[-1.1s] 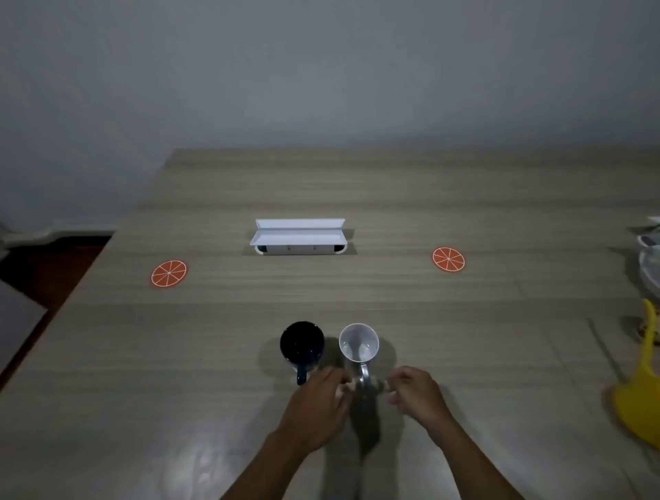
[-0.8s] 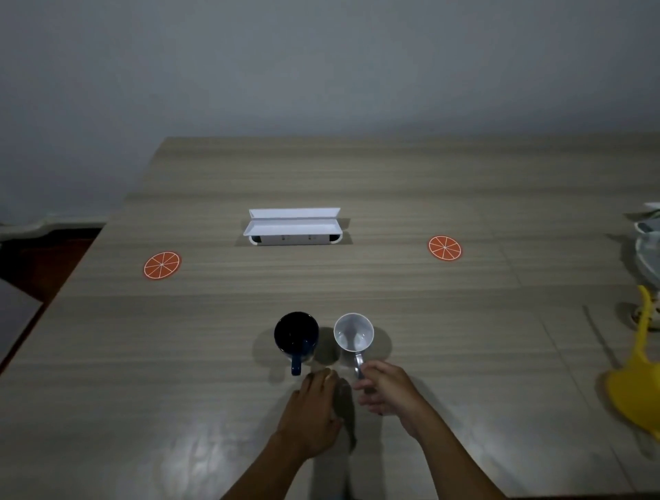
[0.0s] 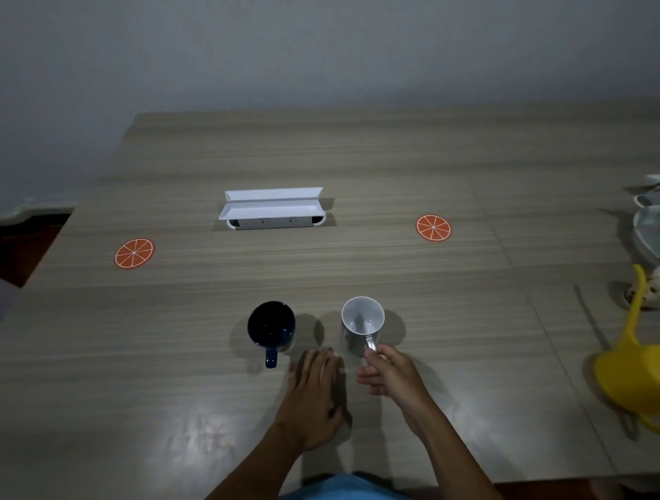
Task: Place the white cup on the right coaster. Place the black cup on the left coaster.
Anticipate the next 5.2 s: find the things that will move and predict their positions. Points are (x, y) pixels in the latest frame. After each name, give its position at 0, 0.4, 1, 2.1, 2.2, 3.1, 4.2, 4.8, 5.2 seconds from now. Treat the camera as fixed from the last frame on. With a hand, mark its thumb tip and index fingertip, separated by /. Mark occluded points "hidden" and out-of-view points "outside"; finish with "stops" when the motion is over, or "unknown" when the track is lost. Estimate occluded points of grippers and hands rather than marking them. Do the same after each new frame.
white cup: (362, 324) (406, 289) (441, 226) (446, 208) (445, 208) (442, 213) stops
left hand: (341, 408)/(333, 353) (387, 342)/(367, 303) (392, 297)/(367, 271) (390, 297)/(366, 273) (390, 298)/(366, 273) (390, 297)/(367, 272) (271, 372)/(263, 362) (276, 359)/(290, 357) (268, 349)/(278, 368)
right hand: (366, 353)/(362, 359) (408, 316)/(402, 317) (439, 249)/(433, 249) (444, 224)/(440, 225) (443, 224)/(440, 224) (441, 272)/(439, 261) (340, 396)/(355, 353) (340, 395)/(355, 352) (337, 395)/(350, 357)

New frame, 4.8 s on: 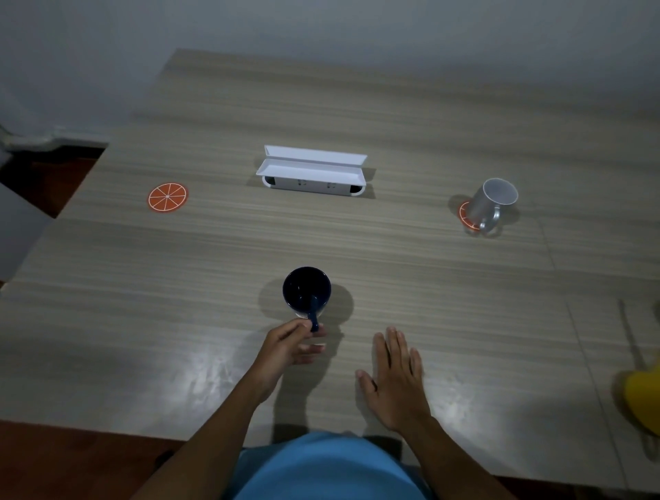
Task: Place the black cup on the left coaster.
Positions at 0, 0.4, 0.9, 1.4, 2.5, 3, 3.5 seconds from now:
black cup: (307, 293) (303, 291) (250, 279) (141, 222) (138, 166) stops
left hand: (307, 324)/(320, 324) (301, 313)/(310, 334) (233, 298)/(239, 320) (132, 246)/(139, 256) (134, 188)/(144, 194) (136, 185)/(144, 193) (120, 208)/(131, 206)
right hand: (363, 369)/(382, 330) (359, 368)/(376, 333) (298, 337)/(315, 306) (190, 280)/(215, 246) (195, 279)/(218, 249) stops

